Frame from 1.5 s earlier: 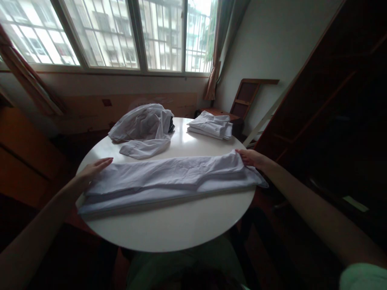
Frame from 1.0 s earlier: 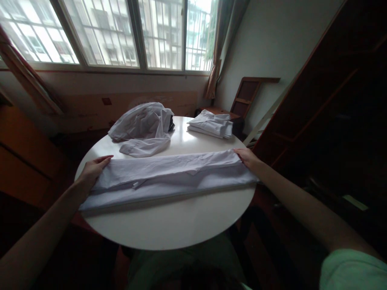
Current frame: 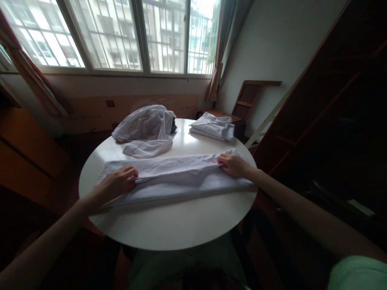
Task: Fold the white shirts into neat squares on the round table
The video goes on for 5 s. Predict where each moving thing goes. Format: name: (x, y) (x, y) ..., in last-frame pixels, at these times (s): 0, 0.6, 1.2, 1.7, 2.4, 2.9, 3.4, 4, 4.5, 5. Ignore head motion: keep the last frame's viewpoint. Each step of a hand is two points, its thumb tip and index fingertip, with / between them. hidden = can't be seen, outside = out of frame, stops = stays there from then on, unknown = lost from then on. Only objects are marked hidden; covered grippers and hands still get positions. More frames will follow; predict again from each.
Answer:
white collared shirt: (175, 177) (175, 178) (171, 175) (169, 176) (184, 177) (182, 177) (177, 178) (180, 176) (181, 179) (177, 178)
left hand: (133, 180)/(136, 179) (156, 181)/(156, 177) (200, 177)/(201, 177) (197, 167)/(196, 158) (129, 156)/(127, 153) (110, 159)/(110, 166) (111, 165)/(107, 173) (164, 178)/(165, 166) (181, 166)/(182, 162) (142, 171)/(141, 162)
right hand: (223, 166)/(220, 166) (214, 171)/(211, 169) (230, 167)/(225, 169) (233, 150)/(237, 154) (234, 153)/(236, 156) unknown

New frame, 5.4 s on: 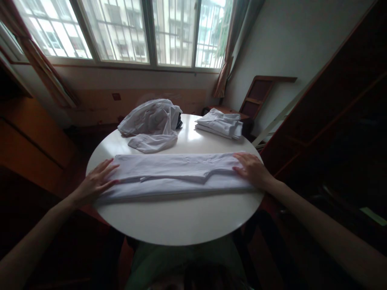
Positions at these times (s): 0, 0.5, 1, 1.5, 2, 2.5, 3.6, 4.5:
white collared shirt: (180, 175) (179, 174) (188, 178) (196, 184) (197, 186) (197, 187) (198, 190) (201, 167)
left hand: (118, 182)/(120, 167) (103, 190)/(118, 180) (155, 228)/(153, 235) outside/(203, 252) (178, 256)/(189, 254) (179, 279)/(192, 260) (174, 258)/(191, 246) (191, 167)/(191, 168)
right hand: (233, 167)/(231, 158) (241, 165)/(250, 161) (236, 123)/(235, 121) (202, 120)/(202, 113) (215, 222)/(211, 217) (215, 248)/(206, 245) (222, 238)/(205, 223) (216, 165)/(213, 168)

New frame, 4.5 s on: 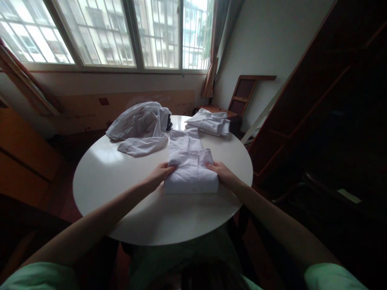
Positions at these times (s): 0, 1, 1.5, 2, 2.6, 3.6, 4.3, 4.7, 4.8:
white collared shirt: (190, 166) (188, 164) (188, 165) (179, 168) (178, 166) (165, 170) (165, 178) (178, 179) (176, 182)
left hand: (180, 166)/(181, 168) (171, 176)/(163, 162) (166, 179)/(172, 175) (148, 161)/(150, 159) (195, 179)/(188, 161) (156, 178)/(156, 178) (159, 204)/(163, 193) (149, 178)/(145, 179) (154, 183)/(148, 188)
right hand: (204, 163)/(202, 166) (207, 176)/(208, 167) (206, 181)/(198, 178) (224, 156)/(224, 151) (208, 147)/(214, 146) (158, 187)/(151, 174) (164, 156)/(160, 155) (200, 171)/(197, 164) (201, 178)/(201, 175)

